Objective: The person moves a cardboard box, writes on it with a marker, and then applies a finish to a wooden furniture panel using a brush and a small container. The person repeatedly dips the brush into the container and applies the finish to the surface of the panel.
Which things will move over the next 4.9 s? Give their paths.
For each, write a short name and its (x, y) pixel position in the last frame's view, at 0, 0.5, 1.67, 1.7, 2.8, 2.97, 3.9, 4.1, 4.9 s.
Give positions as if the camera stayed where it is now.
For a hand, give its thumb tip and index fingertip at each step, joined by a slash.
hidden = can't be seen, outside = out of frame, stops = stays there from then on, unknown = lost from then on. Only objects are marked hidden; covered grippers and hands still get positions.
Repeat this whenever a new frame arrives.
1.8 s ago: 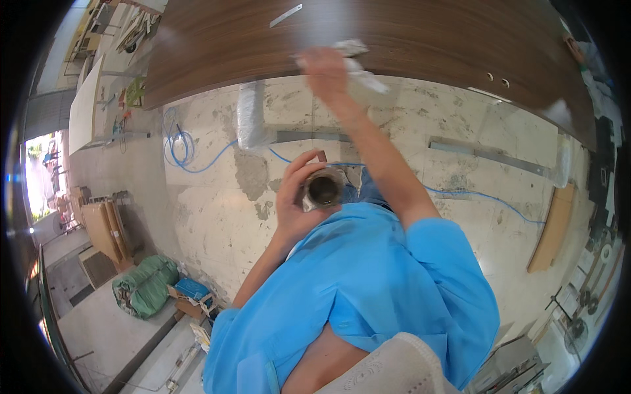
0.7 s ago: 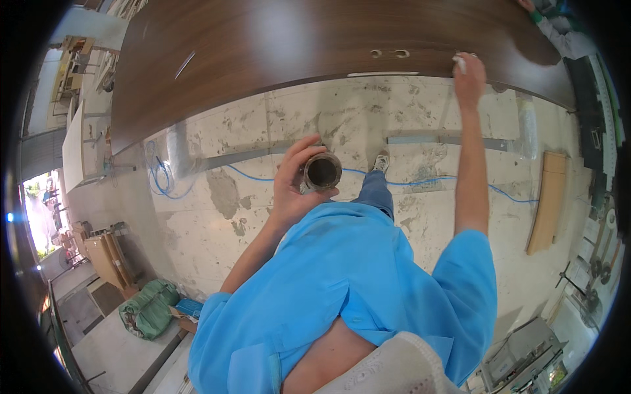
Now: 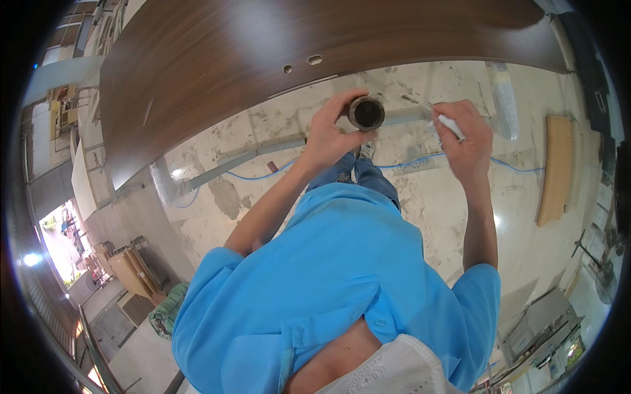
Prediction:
small open jar of dark finish: (366, 113) (389, 115) (276, 138) (270, 139) (251, 152) (254, 153) (273, 154) (279, 152) (317, 149)
small thin brush: (419, 103) (407, 127) (318, 104) (315, 103) (315, 95) (299, 96) (344, 83) (368, 80) hidden
white rag: (449, 124) (412, 139) (329, 128) (326, 127) (320, 110) (308, 111) (347, 102) (371, 98) (389, 94)
left hand: (371, 136)/(366, 94) (384, 128)/(393, 92) (291, 158)/(276, 126) (285, 158)/(269, 126) (264, 169)/(250, 134) (267, 172)/(254, 136) (284, 175)/(275, 135) (291, 174)/(282, 132) (329, 173)/(320, 127)
right hand: (438, 122)/(437, 109) (418, 143)/(409, 130) (317, 121)/(321, 117) (315, 118)/(319, 115) (313, 102)/(318, 97) (299, 108)/(304, 103) (344, 92)/(348, 88) (364, 88)/(368, 85) (381, 84)/(385, 81)

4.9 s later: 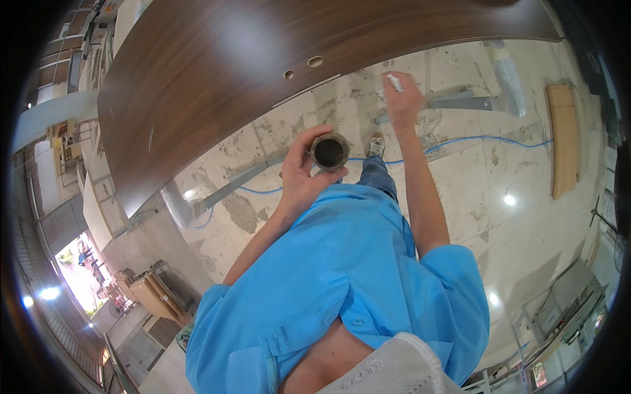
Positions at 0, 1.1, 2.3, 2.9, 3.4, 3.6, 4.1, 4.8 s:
small open jar of dark finish: (329, 152) (353, 148) (373, 133) (388, 122) (424, 119) (425, 119) (420, 115) (432, 111)
small thin brush: hidden hidden (441, 57) (435, 60) (430, 63) (428, 64) (441, 58) (458, 52)
white rag: (392, 87) (401, 80) (440, 85) (421, 76) (415, 78) (434, 77) (448, 73) (463, 66)
left hand: (345, 175)/(330, 129) (368, 172)/(351, 123) (387, 159)/(375, 108) (399, 148)/(391, 97) (437, 146)/(422, 94) (436, 146)/(424, 93) (432, 142)/(421, 91) (443, 136)/(434, 86)
right hand: (383, 78)/(386, 74) (390, 75)/(394, 71) (430, 67)/(433, 63) (415, 72)/(417, 67) (410, 73)/(412, 69) (419, 70)/(422, 68) (434, 66)/(436, 64) (447, 59)/(449, 57)

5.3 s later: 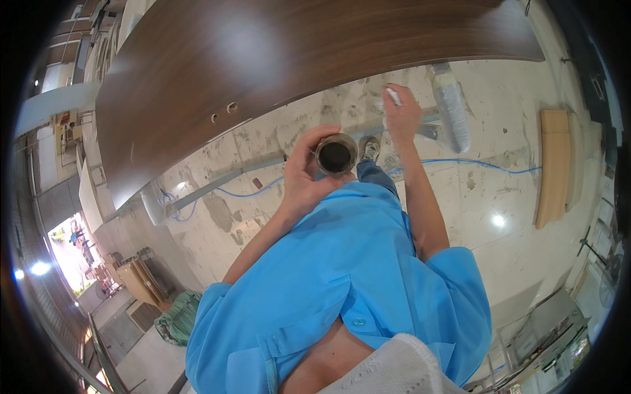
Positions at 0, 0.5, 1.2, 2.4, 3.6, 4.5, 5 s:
small open jar of dark finish: (336, 156) (336, 164) (325, 161) (355, 149) (360, 145) (373, 141) (390, 143)
small thin brush: (385, 80) (368, 84) (419, 75) (401, 77) (405, 77) (418, 76) (409, 76)
white rag: (392, 97) (376, 95) (421, 97) (409, 93) (414, 86) (426, 86) (418, 85)
left hand: (351, 179)/(337, 130) (354, 186)/(336, 139) (341, 186)/(324, 138) (371, 169)/(353, 127) (378, 167)/(359, 123) (389, 163)/(374, 118) (404, 165)/(390, 119)
right hand: (382, 92)/(384, 86) (377, 89)/(381, 86) (416, 85)/(420, 82) (401, 87)/(403, 83) (399, 82)/(403, 81) (420, 81)/(425, 80) (416, 80)/(420, 78)

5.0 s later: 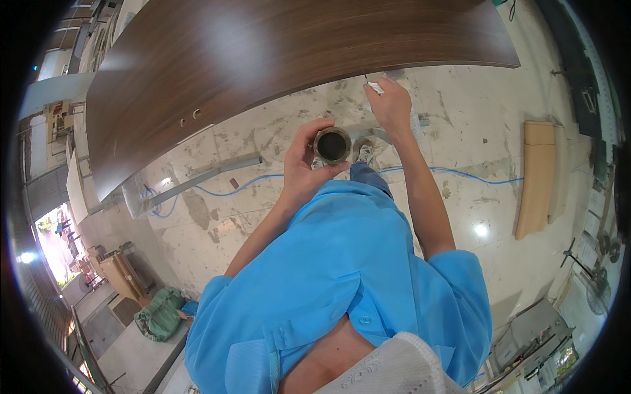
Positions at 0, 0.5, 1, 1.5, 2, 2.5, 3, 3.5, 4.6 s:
small open jar of dark finish: (332, 146) (345, 150) (328, 152) (302, 162) (214, 199) (165, 223) (234, 170) (359, 142) (420, 104)
small thin brush: (368, 81) (403, 76) (404, 79) (427, 32) (255, 89) (154, 163) (310, 106) (501, 92) (504, 41)
white rag: (377, 90) (404, 101) (408, 101) (442, 41) (218, 106) (179, 135) (420, 67) (474, 110) (501, 66)
left hand: (346, 167)/(332, 123) (359, 172)/(345, 127) (343, 174)/(327, 131) (322, 178)/(295, 143) (231, 205)/(200, 186) (179, 223)/(157, 212) (255, 181)/(228, 152) (375, 164)/(357, 122) (440, 116)/(408, 84)
right hand: (374, 85)/(380, 83) (393, 83)/(398, 82) (403, 86)/(407, 82) (425, 34)/(431, 29) (202, 128)/(197, 121) (159, 157)/(156, 156) (423, 52)/(426, 40) (493, 92)/(491, 91) (501, 43)/(495, 42)

